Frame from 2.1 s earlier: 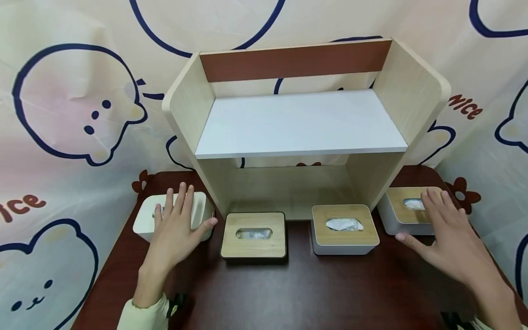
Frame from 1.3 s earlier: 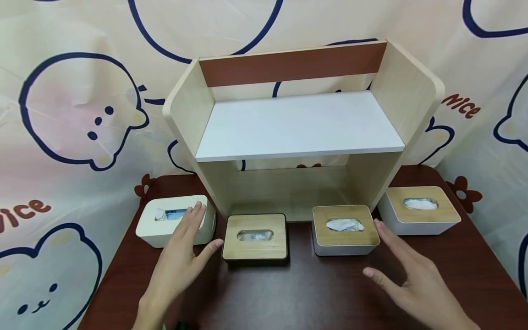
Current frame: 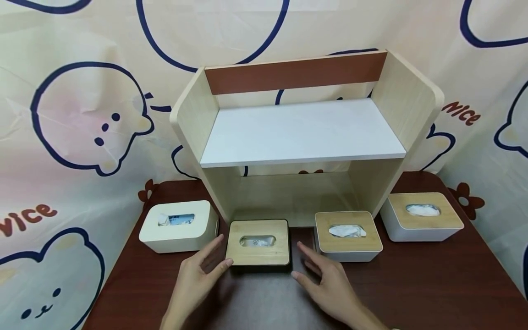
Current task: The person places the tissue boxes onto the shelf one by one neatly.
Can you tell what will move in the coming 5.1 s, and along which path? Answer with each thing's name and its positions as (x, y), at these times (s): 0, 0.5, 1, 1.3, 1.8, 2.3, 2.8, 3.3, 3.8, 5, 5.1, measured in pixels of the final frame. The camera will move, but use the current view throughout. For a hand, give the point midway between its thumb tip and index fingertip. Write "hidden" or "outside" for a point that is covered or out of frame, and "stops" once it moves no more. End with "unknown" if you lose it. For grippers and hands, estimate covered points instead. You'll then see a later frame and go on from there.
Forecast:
black tissue box with wooden lid: (258, 245) (258, 245) (258, 245) (258, 245) (258, 245) (258, 245) (258, 245) (259, 241) (263, 229) (264, 210) (265, 209)
left hand: (223, 247) (226, 250) (227, 252) (227, 254) (227, 255) (227, 256) (227, 254) (228, 250) (231, 237) (234, 217) (234, 217)
right hand: (289, 258) (284, 256) (281, 253) (280, 253) (280, 252) (280, 253) (280, 253) (282, 250) (285, 238) (284, 215) (284, 214)

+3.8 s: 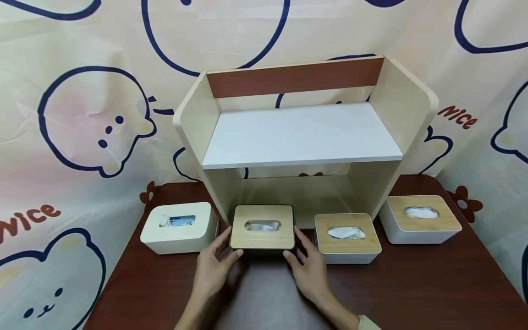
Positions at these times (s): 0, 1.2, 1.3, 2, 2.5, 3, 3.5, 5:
black tissue box with wooden lid: (263, 230) (264, 211) (265, 211) (266, 205) stops
left hand: (231, 238) (235, 219) (234, 218) (237, 213) (238, 212) (238, 212) (238, 213) (281, 222)
right hand: (284, 239) (284, 216) (284, 216) (285, 211) (284, 210) (284, 210) (284, 213) (318, 229)

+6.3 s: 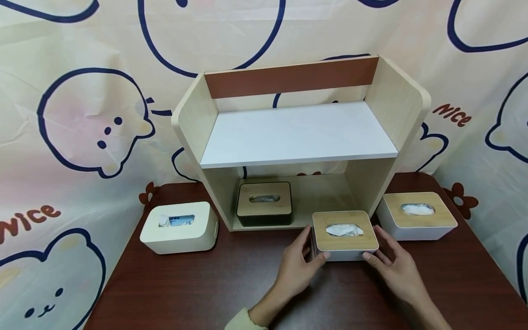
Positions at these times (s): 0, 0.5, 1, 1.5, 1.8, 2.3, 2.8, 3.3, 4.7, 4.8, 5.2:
white tissue box with wooden lid: (345, 236) (345, 235) (345, 236) (341, 235) (337, 230) (329, 217) (329, 210) (328, 204) stops
left hand: (313, 237) (315, 241) (314, 241) (312, 239) (307, 234) (300, 221) (300, 213) (302, 207) stops
right hand: (364, 238) (361, 241) (362, 242) (359, 241) (355, 236) (346, 223) (346, 216) (345, 208) stops

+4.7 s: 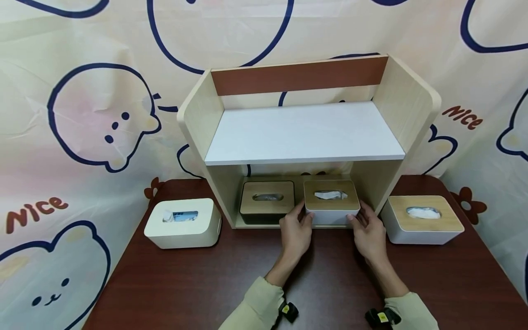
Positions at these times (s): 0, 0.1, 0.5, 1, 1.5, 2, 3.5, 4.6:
left hand: (304, 204) (304, 204) (304, 205) (304, 205) (300, 217) (279, 226) (173, 245) (148, 236)
right hand: (348, 207) (348, 207) (349, 207) (349, 208) (352, 222) (332, 231) (259, 238) (223, 234)

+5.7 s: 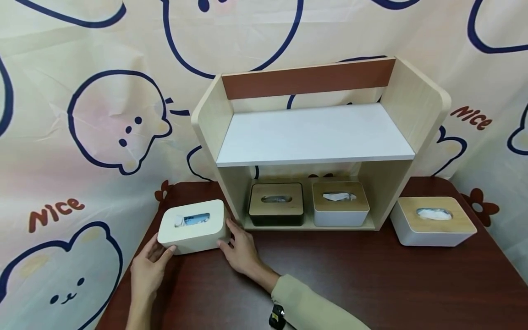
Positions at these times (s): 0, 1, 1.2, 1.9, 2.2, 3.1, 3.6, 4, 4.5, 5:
cream plastic tissue box: (193, 227) (193, 234) (191, 235) (210, 241) (226, 237) (269, 220) (277, 216) (277, 211) (274, 202) (273, 176)
left hand: (160, 239) (157, 246) (155, 249) (172, 254) (189, 248) (230, 229) (235, 225) (232, 219) (224, 210) (217, 187)
right hand: (217, 229) (219, 229) (219, 231) (240, 237) (256, 236) (300, 224) (309, 222) (313, 217) (317, 209) (321, 182)

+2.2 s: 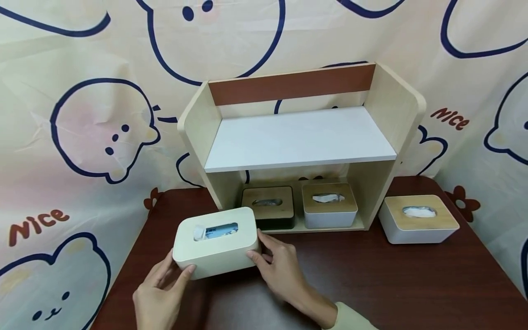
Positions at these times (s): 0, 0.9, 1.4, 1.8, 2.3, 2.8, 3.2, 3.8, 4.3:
cream plastic tissue box: (216, 242) (258, 223) (266, 219) (265, 213) (262, 204) (258, 179) (259, 153) (255, 127) (254, 124)
left hand: (178, 255) (219, 234) (224, 229) (220, 224) (212, 215) (204, 191) (207, 164) (208, 132) (210, 129)
right hand: (246, 240) (289, 227) (298, 224) (301, 219) (304, 210) (306, 184) (304, 157) (290, 127) (287, 123)

